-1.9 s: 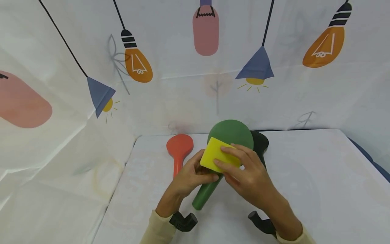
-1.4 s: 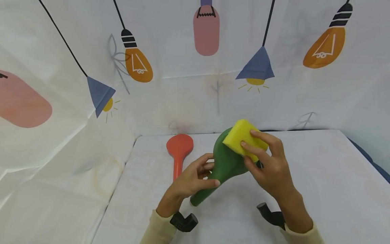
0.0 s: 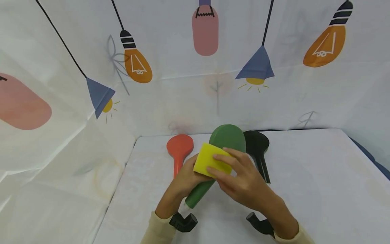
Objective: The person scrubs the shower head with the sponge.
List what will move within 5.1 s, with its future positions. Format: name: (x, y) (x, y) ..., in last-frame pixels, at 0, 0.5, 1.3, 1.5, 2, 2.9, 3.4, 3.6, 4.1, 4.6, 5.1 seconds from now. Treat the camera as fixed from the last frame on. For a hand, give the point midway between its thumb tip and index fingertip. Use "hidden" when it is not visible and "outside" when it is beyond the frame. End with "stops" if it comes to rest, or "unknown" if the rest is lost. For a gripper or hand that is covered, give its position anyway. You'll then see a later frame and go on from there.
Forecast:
green shower head: (219, 160) (221, 161) (223, 166) (225, 167) (217, 160) (205, 144) (199, 143) (197, 144) (205, 151) (213, 153) (214, 160)
yellow sponge: (213, 161) (215, 159) (239, 144) (250, 138) (256, 134) (222, 152) (207, 183) (211, 198) (208, 183) (217, 168) (237, 156)
left hand: (218, 166) (220, 169) (224, 170) (223, 172) (213, 165) (200, 151) (193, 149) (193, 148) (198, 154) (204, 163) (212, 165)
right hand: (216, 174) (217, 173) (241, 155) (253, 148) (260, 142) (223, 167) (215, 200) (218, 216) (214, 200) (223, 184) (246, 172)

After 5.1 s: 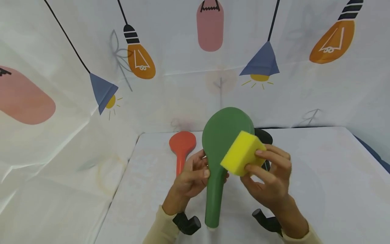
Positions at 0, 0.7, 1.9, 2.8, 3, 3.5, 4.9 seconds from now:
yellow sponge: (243, 154) (272, 131) (254, 147) (274, 139) (267, 139) (249, 147) (251, 145)
left hand: (216, 162) (216, 165) (214, 162) (216, 164) (213, 164) (208, 169) (212, 160)
right hand: (253, 170) (281, 139) (260, 156) (283, 143) (278, 141) (257, 143) (253, 153)

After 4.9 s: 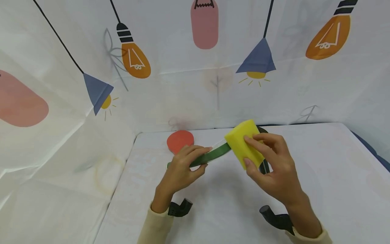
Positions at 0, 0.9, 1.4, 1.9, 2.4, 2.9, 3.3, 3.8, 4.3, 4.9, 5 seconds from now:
green shower head: (213, 155) (214, 154) (219, 156) (218, 157) (214, 158) (216, 155) (219, 155) (218, 153) (214, 150) (202, 146) (201, 146)
yellow sponge: (246, 144) (259, 133) (263, 132) (253, 137) (242, 144) (244, 146) (259, 135) (257, 135) (253, 138) (224, 152) (219, 156)
left hand: (209, 159) (212, 159) (215, 162) (217, 165) (215, 161) (212, 154) (218, 159) (216, 156) (209, 150) (199, 150) (198, 149)
right hand: (249, 152) (261, 138) (267, 135) (259, 142) (243, 155) (246, 159) (260, 144) (259, 145) (255, 151) (225, 167) (222, 170)

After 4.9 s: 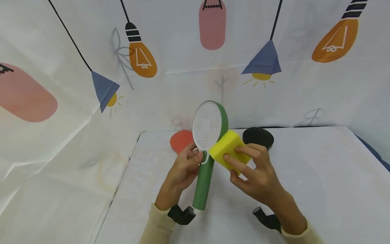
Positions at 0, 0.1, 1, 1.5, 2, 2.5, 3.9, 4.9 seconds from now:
green shower head: (208, 146) (207, 145) (199, 142) (210, 150) (228, 168) (225, 163) (224, 160) (228, 166)
yellow sponge: (230, 152) (225, 155) (229, 205) (229, 168) (262, 131) (247, 141) (253, 140) (243, 142)
left hand: (205, 149) (204, 149) (196, 143) (204, 144) (225, 162) (223, 157) (220, 154) (227, 160)
right hand: (231, 166) (228, 170) (235, 217) (233, 180) (262, 141) (249, 150) (256, 152) (244, 151)

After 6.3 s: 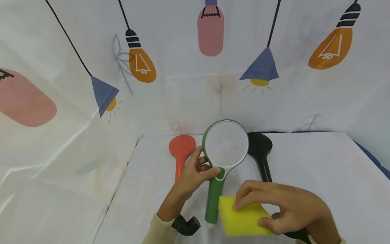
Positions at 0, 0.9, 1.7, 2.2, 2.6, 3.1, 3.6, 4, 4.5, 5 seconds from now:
green shower head: (222, 163) (237, 175) (231, 170) (230, 167) (229, 162) (221, 157) (218, 156) (217, 154) (214, 152) (214, 151)
yellow sponge: (244, 217) (250, 139) (235, 151) (230, 163) (239, 189) (249, 145) (237, 148) (231, 154) (228, 165) (237, 184)
left hand: (218, 159) (236, 170) (230, 163) (227, 163) (223, 159) (213, 153) (211, 150) (208, 148) (206, 146) (203, 144)
right hand: (249, 214) (251, 147) (240, 160) (236, 173) (246, 195) (254, 152) (241, 156) (234, 162) (233, 174) (241, 195)

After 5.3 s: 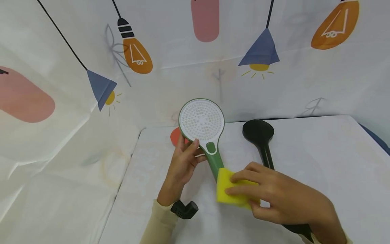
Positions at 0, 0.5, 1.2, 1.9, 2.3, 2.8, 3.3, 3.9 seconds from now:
green shower head: (208, 140) (206, 140) (217, 147) (212, 146) (209, 143) (207, 139) (209, 140) (216, 143)
yellow sponge: (238, 189) (236, 191) (220, 147) (217, 158) (219, 170) (230, 221) (233, 186) (246, 138)
left hand: (195, 133) (193, 131) (200, 135) (199, 139) (196, 138) (194, 132) (197, 135) (214, 143)
right hand: (242, 202) (245, 199) (222, 157) (222, 169) (222, 183) (232, 235) (240, 198) (254, 150)

